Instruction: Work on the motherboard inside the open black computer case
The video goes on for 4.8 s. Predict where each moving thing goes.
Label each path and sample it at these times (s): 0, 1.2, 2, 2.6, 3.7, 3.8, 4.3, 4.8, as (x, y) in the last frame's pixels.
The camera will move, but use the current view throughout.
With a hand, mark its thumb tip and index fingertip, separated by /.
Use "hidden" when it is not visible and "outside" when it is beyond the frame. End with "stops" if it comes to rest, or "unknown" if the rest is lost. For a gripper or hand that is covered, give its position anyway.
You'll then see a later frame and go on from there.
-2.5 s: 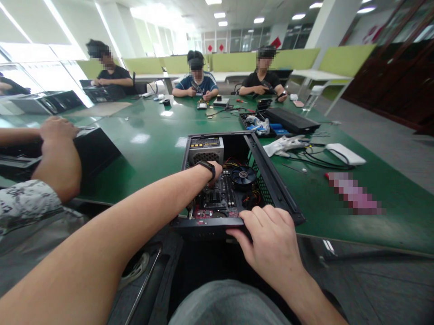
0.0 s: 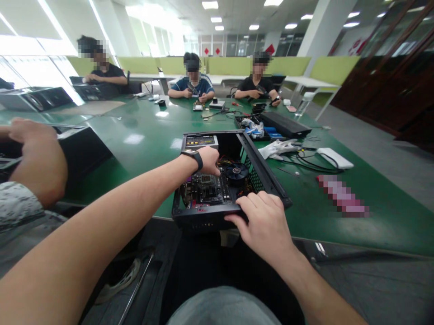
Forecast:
open black computer case: (225, 180) (219, 134) (229, 181) (230, 185) (231, 182) (231, 182) stops
left hand: (218, 174)/(213, 168) (200, 132)/(197, 128) (213, 186)/(215, 177) (206, 190)/(210, 182) stops
right hand: (230, 213)/(239, 210) (219, 144)/(225, 138) (232, 226)/(238, 221) (233, 230)/(239, 224) (233, 230)/(239, 221) stops

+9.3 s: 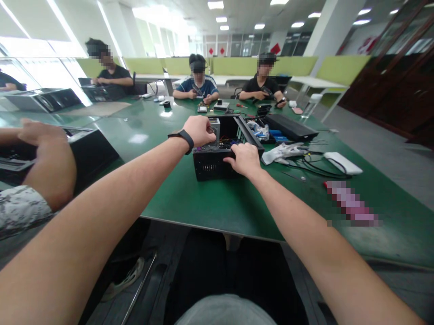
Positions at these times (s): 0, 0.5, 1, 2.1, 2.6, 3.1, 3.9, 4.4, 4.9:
open black computer case: (225, 149) (224, 139) (228, 167) (235, 202) (236, 202) (235, 202) (234, 201) (234, 201) (232, 193)
left hand: (212, 136)/(210, 134) (208, 136)/(206, 134) (217, 160)/(216, 156) (210, 203)/(215, 193) (209, 203)/(215, 192) (209, 206)/(215, 191) (210, 205)/(215, 193) (214, 203)/(216, 192) (223, 194)/(219, 184)
right hand: (225, 159)/(233, 153) (224, 147)/(229, 140) (228, 191)/(237, 187) (240, 258)/(247, 253) (240, 258)/(248, 253) (240, 258)/(247, 251) (240, 258)/(247, 251) (240, 258)/(246, 249) (237, 245)/(247, 242)

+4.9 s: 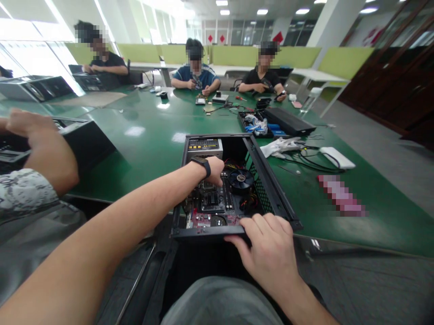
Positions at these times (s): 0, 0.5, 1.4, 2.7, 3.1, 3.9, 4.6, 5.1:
open black computer case: (229, 185) (227, 148) (225, 133) (233, 183) stops
left hand: (221, 186)/(216, 177) (213, 134)/(211, 131) (206, 133)/(203, 128) (211, 186)/(213, 177) stops
right hand: (232, 233)/(242, 230) (225, 160)/(235, 154) (223, 143)/(230, 137) (233, 228)/(240, 223) stops

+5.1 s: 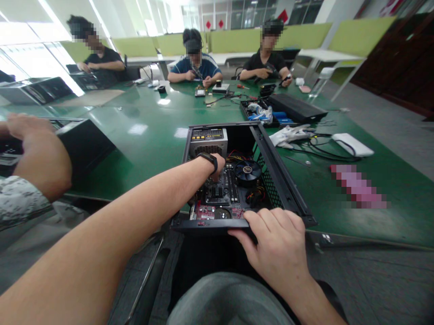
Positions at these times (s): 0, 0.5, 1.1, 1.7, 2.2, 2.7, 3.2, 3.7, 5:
open black computer case: (235, 177) (235, 177) (229, 146) (224, 115) (226, 121) (230, 163) (234, 179) stops
left hand: (213, 183)/(216, 173) (219, 184)/(217, 173) (216, 129)/(213, 125) (206, 119)/(204, 117) (201, 119)/(199, 117) (220, 156)/(218, 151) (216, 183)/(217, 174) stops
right hand: (236, 228)/(244, 218) (234, 231)/(244, 217) (226, 163)/(239, 158) (225, 121)/(229, 114) (223, 132)/(231, 126) (227, 192)/(239, 188) (233, 231)/(244, 227) (232, 231)/(244, 226) (231, 232)/(244, 222)

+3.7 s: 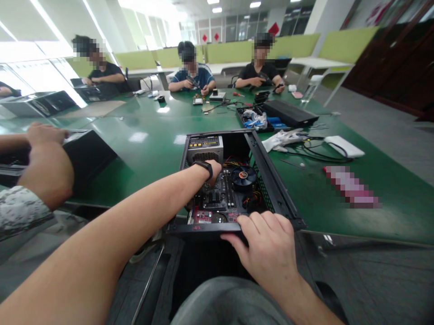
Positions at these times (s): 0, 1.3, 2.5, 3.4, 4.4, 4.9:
open black computer case: (230, 182) (230, 183) (229, 183) (228, 176) (218, 120) (222, 133)
left hand: (210, 187)/(212, 179) (210, 188)/(214, 178) (209, 188)/(213, 178) (224, 161)/(226, 160) (201, 135)/(204, 134) (203, 126)/(200, 119)
right hand: (228, 232)/(239, 226) (227, 232)/(239, 223) (228, 232)/(239, 223) (227, 216)/(241, 210) (222, 125)/(226, 119) (218, 144)/(228, 141)

